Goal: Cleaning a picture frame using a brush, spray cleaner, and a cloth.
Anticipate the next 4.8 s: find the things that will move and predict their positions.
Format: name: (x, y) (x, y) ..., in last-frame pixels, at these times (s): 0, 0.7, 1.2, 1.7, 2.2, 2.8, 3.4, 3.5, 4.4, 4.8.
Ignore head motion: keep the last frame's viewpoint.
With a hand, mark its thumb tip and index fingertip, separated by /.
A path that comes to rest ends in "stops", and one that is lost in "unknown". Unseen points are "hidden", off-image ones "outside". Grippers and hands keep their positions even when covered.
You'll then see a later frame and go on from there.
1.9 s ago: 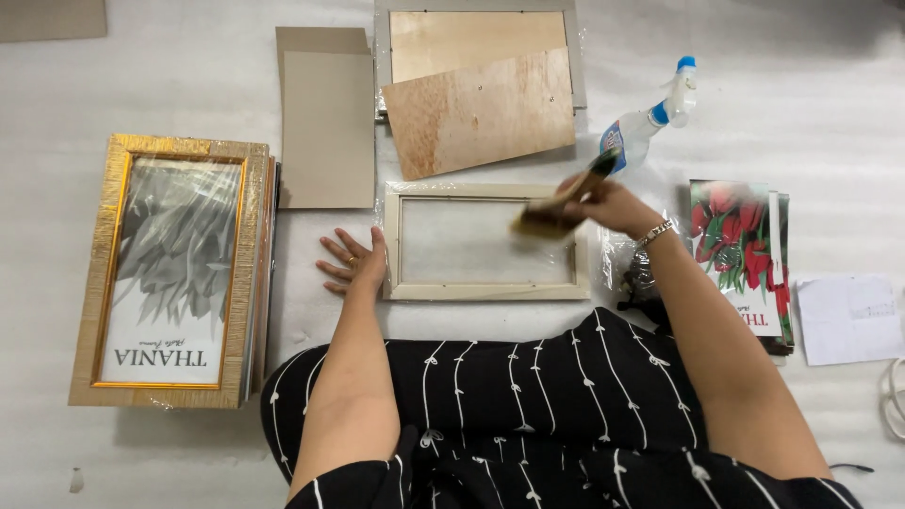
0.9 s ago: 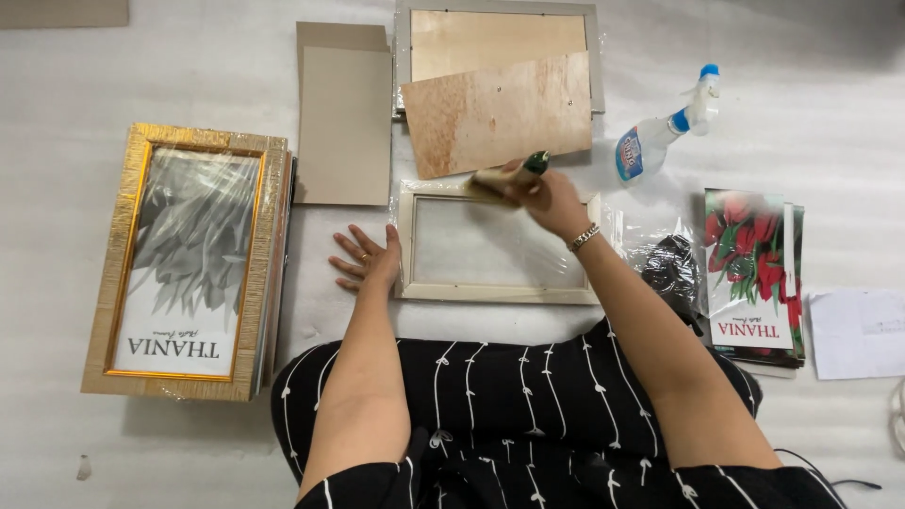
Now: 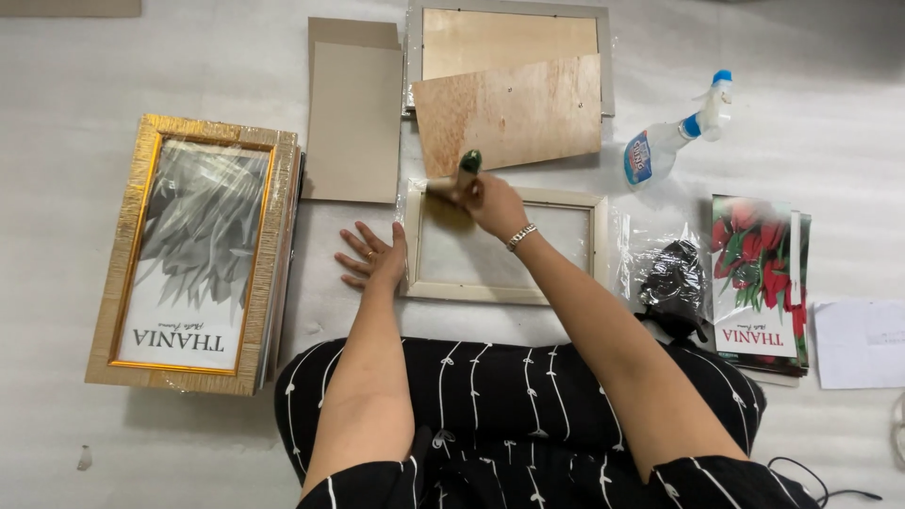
wide paintbrush: (455, 185) (509, 176) (505, 208) (546, 214) (433, 237) (533, 257) (544, 246) (582, 249) (566, 262) (553, 221)
right hand: (460, 199)/(468, 194) (500, 185)/(514, 164) (508, 221)/(510, 206) (538, 219)/(553, 205) (434, 256)/(433, 237) (531, 266)/(532, 249) (535, 250)/(540, 233) (578, 263)/(581, 243) (566, 264)/(561, 248) (546, 230)/(545, 204)

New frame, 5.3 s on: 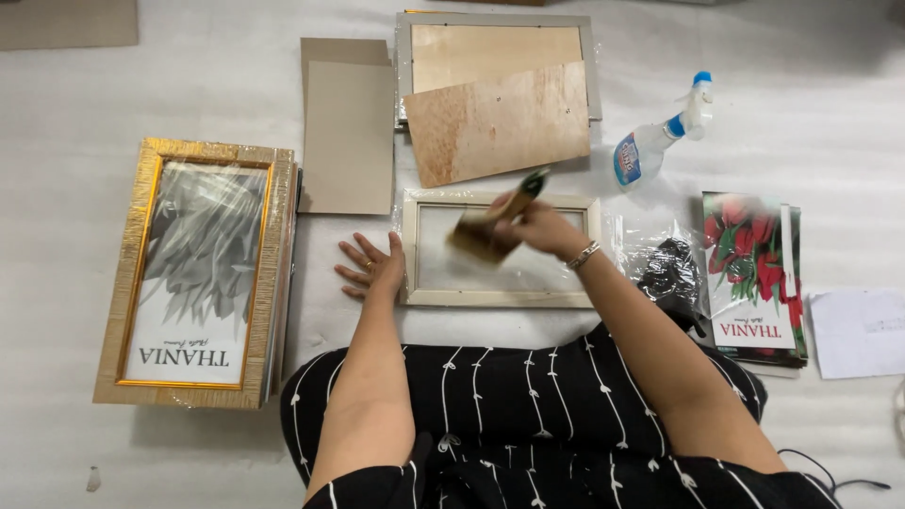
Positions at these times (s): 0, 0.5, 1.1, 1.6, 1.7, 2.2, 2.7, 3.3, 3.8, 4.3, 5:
wide paintbrush: (496, 225) (453, 235) (498, 189) (458, 213) (414, 220) (581, 243) (449, 238) (510, 225) (557, 244) (530, 277) (696, 162)
right hand: (495, 232)/(492, 208) (452, 242)/(451, 228) (486, 195)/(495, 183) (459, 227)/(461, 213) (414, 238)/(413, 216) (576, 244)/(588, 231) (448, 251)/(442, 232) (505, 234)/(502, 215) (549, 246)/(556, 229) (526, 280)/(523, 271) (676, 193)/(675, 161)

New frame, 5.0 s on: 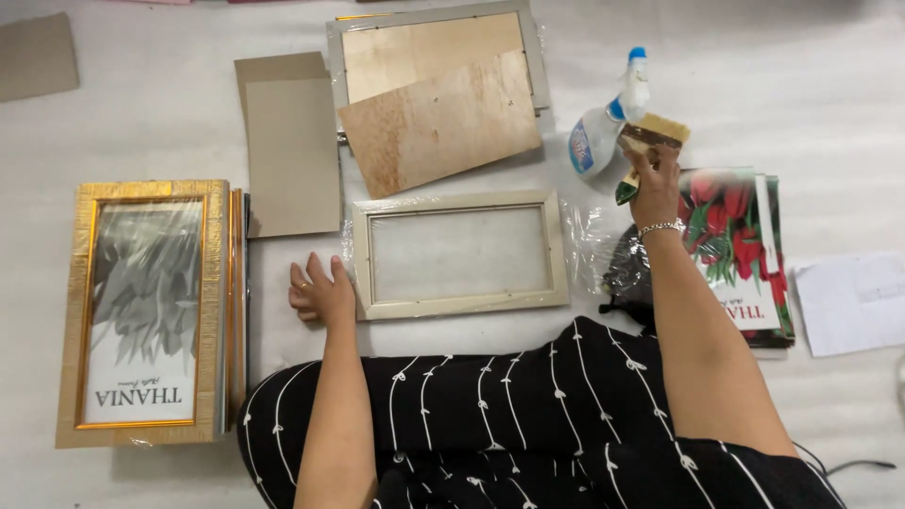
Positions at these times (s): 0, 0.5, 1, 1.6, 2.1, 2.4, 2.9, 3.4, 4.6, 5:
wide paintbrush: (648, 151) (636, 163) (616, 176) stops
grey cardboard sheet: (293, 156) (295, 155) (294, 132) (457, 253) (459, 260) (464, 261) (463, 260) (463, 260) (461, 263) (342, 156)
spray cleaner bottle: (602, 127) (602, 127) (602, 127) (602, 127) (602, 127) (602, 127) (602, 127) (602, 127) (633, 158) (554, 273)
left hand: (336, 259)/(314, 257) (330, 221)/(324, 233) (331, 225)/(318, 220) (384, 290)/(376, 271) (396, 288)/(379, 266) (399, 292)/(391, 265) (412, 298)/(390, 262) (404, 296)/(390, 264) (386, 269)/(385, 266) (318, 238)/(311, 242)
right hand: (635, 184)/(626, 153) (633, 190)/(627, 161) (512, 252)/(502, 243) (559, 262)/(552, 259) (538, 282)/(543, 267) (528, 287)/(534, 266) (526, 286)/(531, 262) (525, 287)/(531, 263) (654, 138)/(684, 124) (573, 212)/(555, 215)

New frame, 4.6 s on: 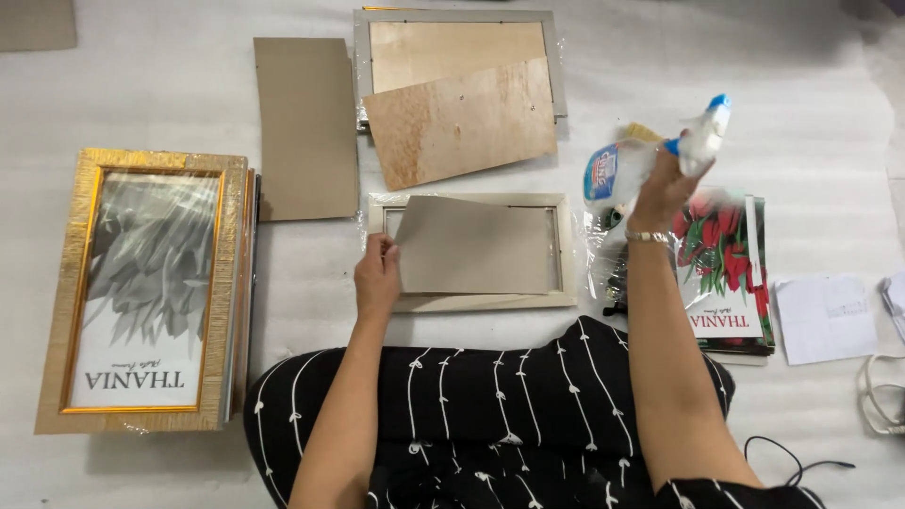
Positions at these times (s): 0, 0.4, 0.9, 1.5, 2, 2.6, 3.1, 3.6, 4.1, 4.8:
grey cardboard sheet: (472, 247) (356, 131) (308, 141) stops
spray cleaner bottle: (643, 160) (563, 263) (548, 321) (503, 322) (614, 135) stops
black cloth: (617, 269) (617, 269) (617, 269) (617, 269) (617, 269) (617, 269) (617, 269) (617, 269) (638, 273) (494, 255)
left hand: (394, 249)/(393, 246) (322, 213)/(314, 217) (326, 215)/(303, 229) (359, 263)/(342, 263) (381, 265)/(348, 253) (383, 267)/(351, 253) (382, 268)/(352, 254) (381, 269)/(353, 253) (380, 269)/(352, 253) (373, 266)/(356, 252)
right hand: (668, 141)/(695, 131) (591, 203)/(572, 206) (538, 260)/(551, 282) (479, 262)/(496, 291) (621, 116)/(659, 105) (670, 264)/(700, 264) (652, 268)/(658, 272) (608, 221)/(630, 209) (631, 269)/(656, 251) (492, 262)/(472, 245)

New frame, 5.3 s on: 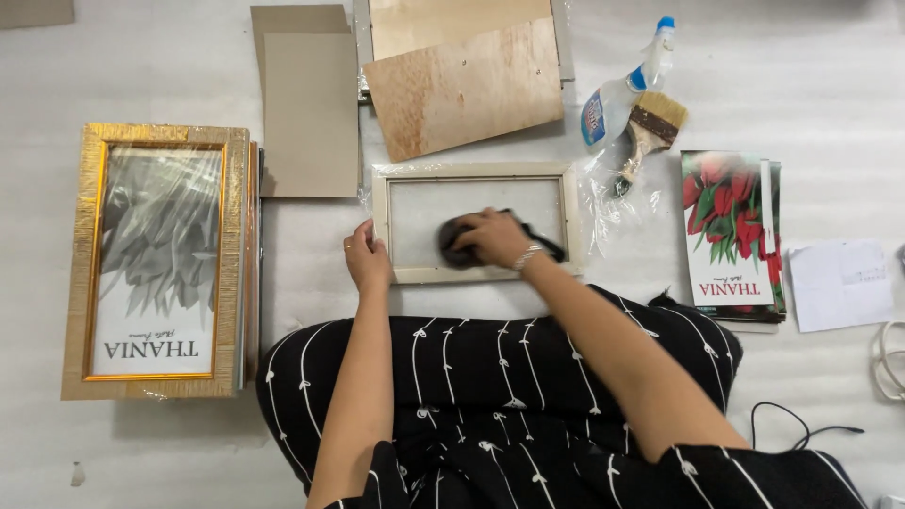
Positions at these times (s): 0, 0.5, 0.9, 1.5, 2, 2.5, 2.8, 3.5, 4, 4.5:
black cloth: (474, 239) (454, 234) (469, 210) (409, 208) (471, 204) (488, 211) (405, 220) (447, 222) (518, 253) (422, 248)
right hand: (478, 240)/(458, 246) (461, 243)/(442, 239) (475, 220)/(459, 196) (410, 222)/(396, 196) (479, 215)/(466, 190) (486, 222)/(489, 196) (409, 232)/(394, 206) (447, 234)/(438, 213) (524, 247)/(511, 242) (416, 253)/(403, 254)

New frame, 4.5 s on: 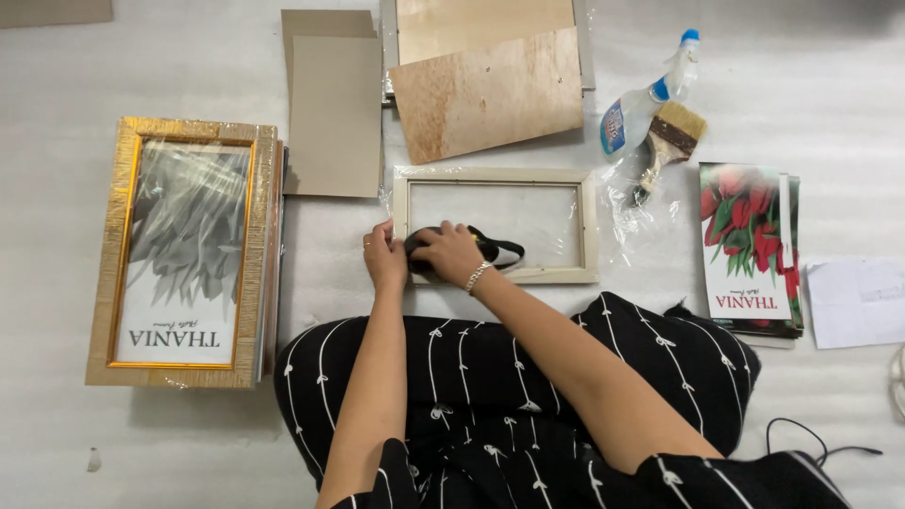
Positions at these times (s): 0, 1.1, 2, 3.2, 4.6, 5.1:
black cloth: (438, 247) (443, 217) (443, 196) (527, 209) (560, 255) (556, 218)
right hand: (431, 254)/(417, 255) (436, 220)/(421, 219) (437, 204)/(418, 192) (529, 211)/(506, 206) (563, 252)/(573, 233) (556, 206)/(576, 190)

